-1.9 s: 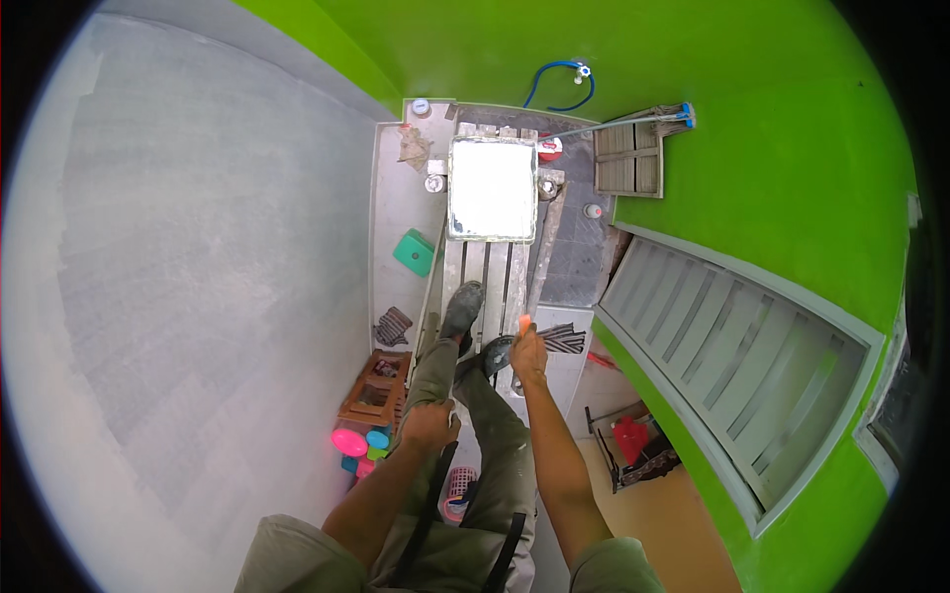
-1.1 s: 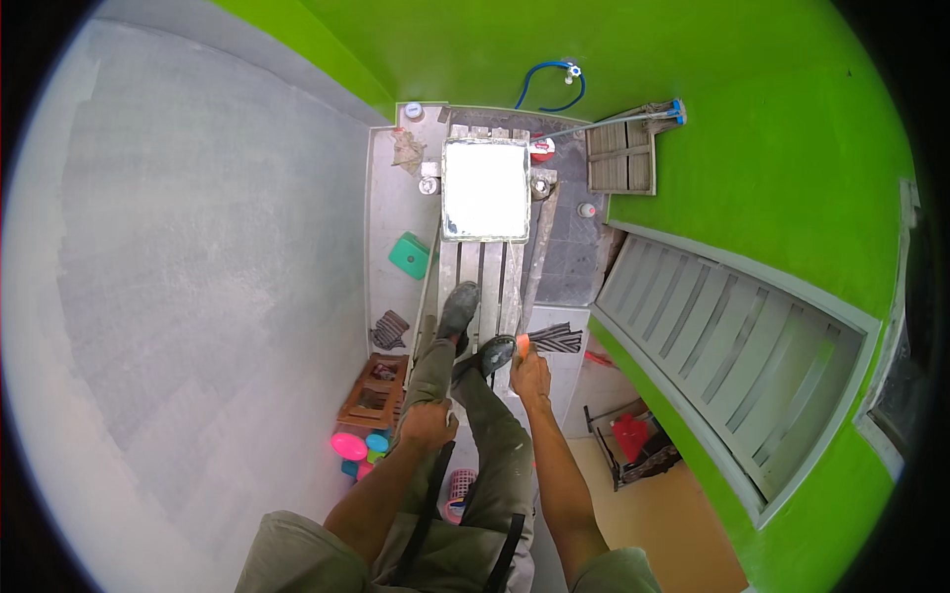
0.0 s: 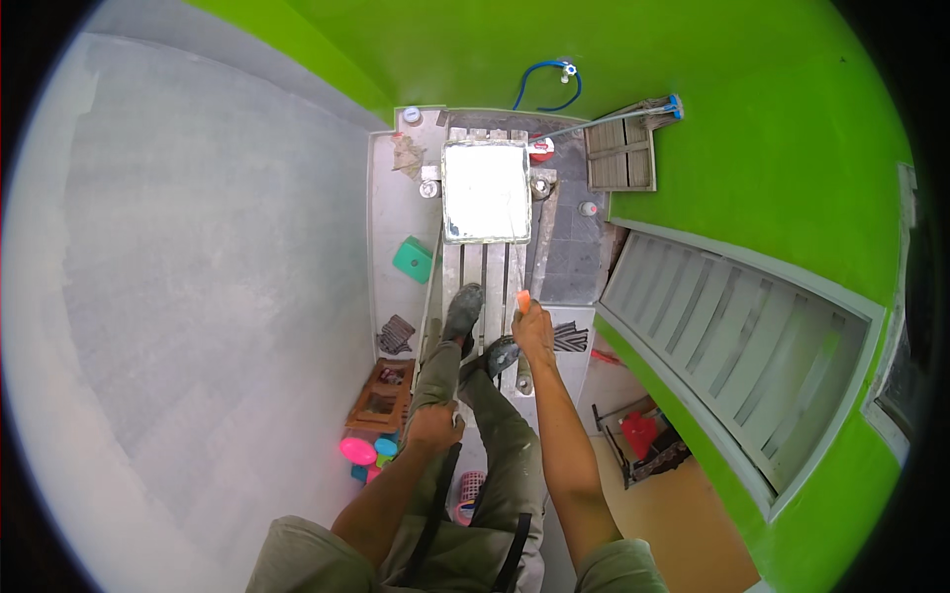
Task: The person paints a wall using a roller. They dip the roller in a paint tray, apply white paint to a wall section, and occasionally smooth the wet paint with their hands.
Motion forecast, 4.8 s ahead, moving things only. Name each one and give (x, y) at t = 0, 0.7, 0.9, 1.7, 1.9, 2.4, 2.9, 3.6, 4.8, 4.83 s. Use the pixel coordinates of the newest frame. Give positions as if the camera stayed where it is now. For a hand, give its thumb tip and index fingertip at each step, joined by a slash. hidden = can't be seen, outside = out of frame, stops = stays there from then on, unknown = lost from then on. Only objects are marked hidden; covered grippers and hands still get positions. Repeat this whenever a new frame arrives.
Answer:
long paint roller with orange handle: (515, 252) (523, 251) (516, 286) (508, 275) (509, 246) (512, 255) (545, 372) (746, 542) hidden hidden
left hand: (458, 416)/(450, 408) (462, 415)/(454, 407) (456, 415)/(448, 407) (459, 414)/(450, 406) (463, 414)/(454, 409) (461, 414)/(451, 406) (439, 390)/(441, 371) (545, 380)/(559, 359) (561, 477)/(569, 466) (561, 478)/(569, 467)
right hand: (518, 311)/(525, 309) (528, 311)/(537, 307) (517, 347)/(526, 344) (499, 335)/(508, 333) (506, 304)/(512, 301) (507, 316)/(515, 312) (530, 452)/(541, 440) (630, 576)/(629, 570) outside outside

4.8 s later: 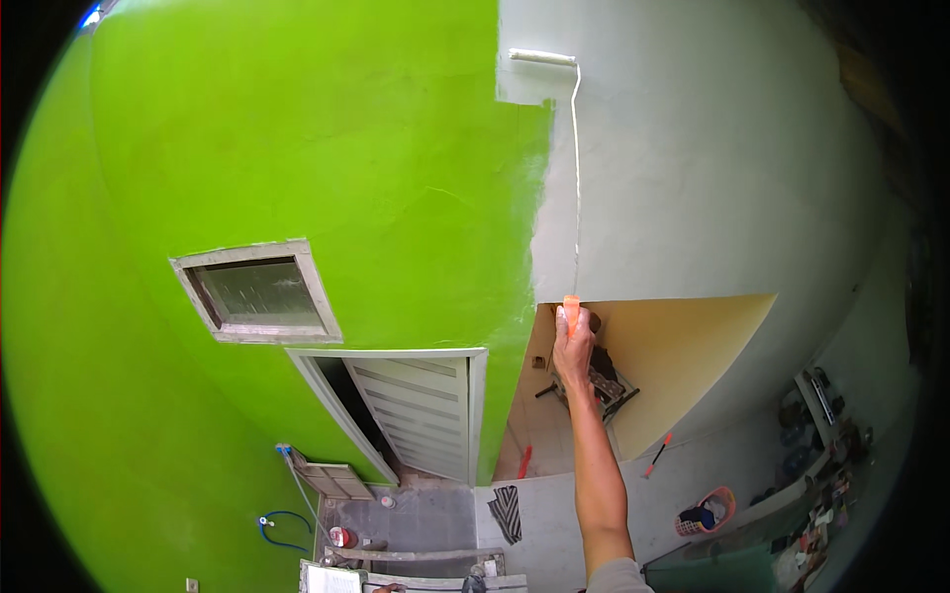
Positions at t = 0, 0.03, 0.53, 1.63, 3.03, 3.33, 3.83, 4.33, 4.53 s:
long paint roller with orange handle: (577, 193) (576, 194) (567, 210) (571, 185) (567, 211) (560, 241) (552, 286) (554, 287) (557, 259)
right hand: (560, 308)/(567, 313) (560, 308)/(566, 312) (549, 327)/(563, 324) (553, 306)/(565, 301) (549, 327)/(562, 324) (542, 353)/(554, 352) (536, 392)/(549, 386) (538, 396)/(551, 390) (540, 376)/(553, 371)

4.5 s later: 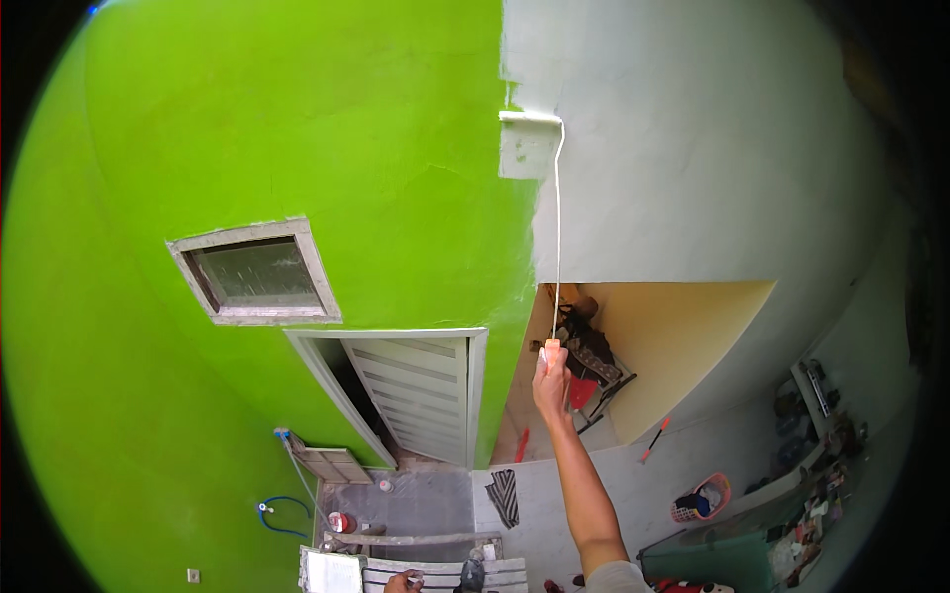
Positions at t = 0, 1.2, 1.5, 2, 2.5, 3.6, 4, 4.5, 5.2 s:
long paint roller with orange handle: (558, 237) (554, 232) (549, 262) (544, 300) (551, 264) (539, 320) (542, 299) (546, 294) (567, 266)
left hand: (418, 580)/(417, 571) (419, 582)/(415, 572) (420, 582)/(418, 573) (420, 584)/(419, 576) (420, 585)/(418, 577) (440, 585)/(438, 589) (427, 588)/(425, 583) (426, 579)/(430, 584) (434, 577)/(434, 570)
right hand: (540, 354)/(553, 349) (532, 347)/(547, 343) (529, 373)/(545, 366) (523, 402)/(538, 395) (531, 373)/(546, 365) (519, 419)/(532, 411) (519, 404)/(532, 396) (521, 401)/(534, 393) (548, 376)/(561, 370)

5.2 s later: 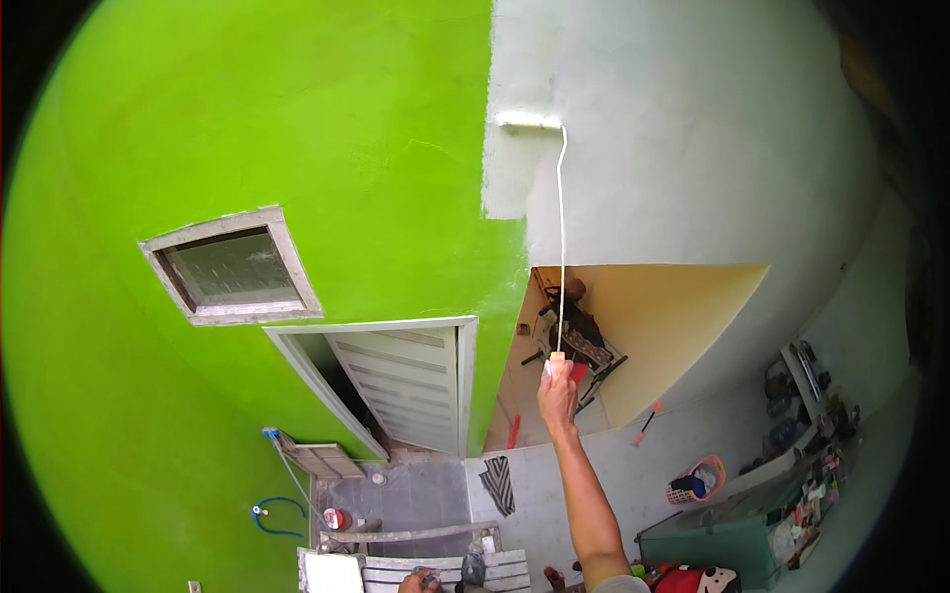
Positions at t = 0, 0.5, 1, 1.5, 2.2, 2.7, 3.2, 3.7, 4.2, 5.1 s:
long paint roller with orange handle: (563, 249) (557, 254) (560, 261) (565, 245) (587, 205) (555, 283) (594, 235) (571, 259) (546, 283) (567, 227)
right hand: (545, 368)/(559, 360) (538, 378)/(553, 370) (542, 379)/(553, 374) (544, 369)/(556, 363) (571, 329)/(585, 326) (541, 395)/(553, 390) (575, 358)/(584, 359) (550, 374)/(559, 372) (531, 390)/(544, 384) (542, 350)/(558, 342)

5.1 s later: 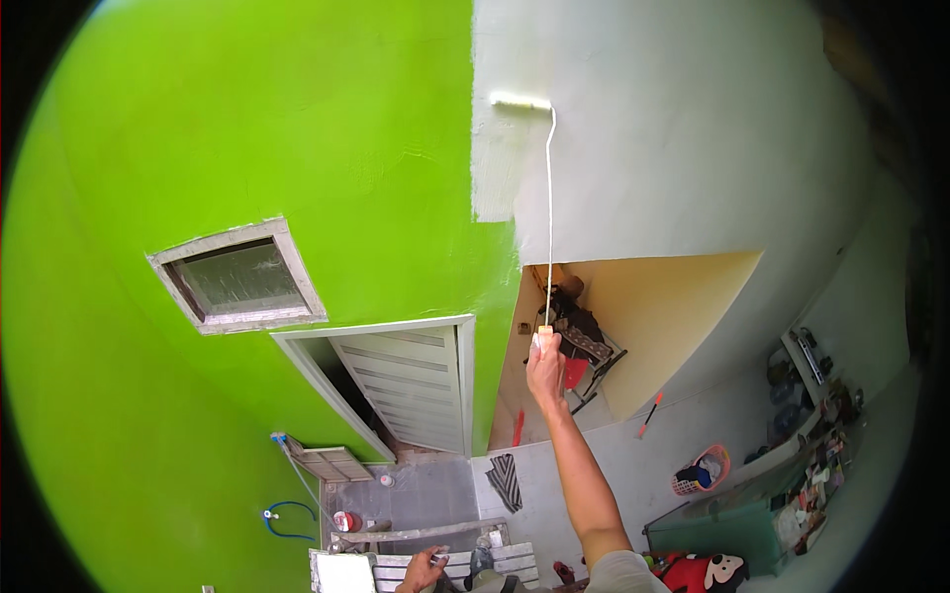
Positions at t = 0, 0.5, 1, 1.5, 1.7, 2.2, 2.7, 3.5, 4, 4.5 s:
long paint roller with orange handle: (551, 225) (587, 167) (563, 162) (569, 180) (581, 185) (577, 165) (570, 161) (448, 478) (383, 534) (369, 555)
left hand: (446, 556)/(443, 547) (448, 544)/(445, 534) (441, 556)/(434, 546) (446, 558)/(438, 549) (447, 560)/(438, 549) (446, 561)/(439, 553) (451, 564)/(444, 553) (420, 577)/(414, 568) (383, 590)/(383, 589) outside
right hand: (533, 341)/(547, 334) (567, 289)/(578, 290) (531, 278)/(546, 277) (537, 297)/(548, 297) (546, 299)/(556, 301) (551, 283)/(558, 288) (552, 273)/(562, 277) (497, 542)/(503, 534) (438, 556)/(453, 548) (417, 574)/(432, 568)

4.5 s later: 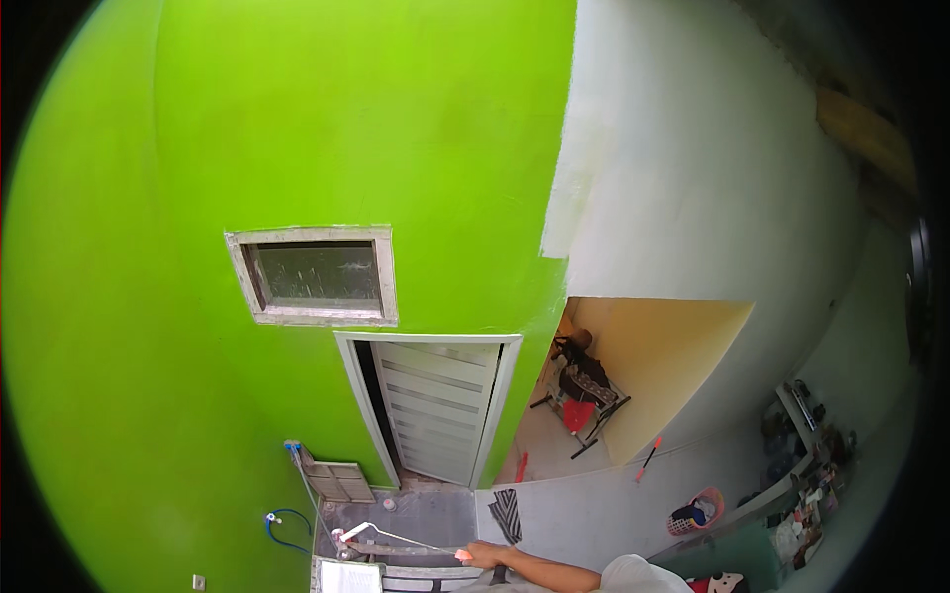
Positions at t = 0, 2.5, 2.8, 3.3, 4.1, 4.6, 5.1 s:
long paint roller with orange handle: (413, 543) (364, 572) (362, 572) (388, 574) (390, 571) (386, 576) (373, 572)
left hand: (395, 592)/(397, 592) outside stops
right hand: (460, 561)/(472, 556) (394, 572)/(396, 568) (390, 573)/(392, 570) (419, 577)/(420, 571) (421, 571)/(422, 565) (416, 577)/(417, 571) (400, 573)/(403, 567)

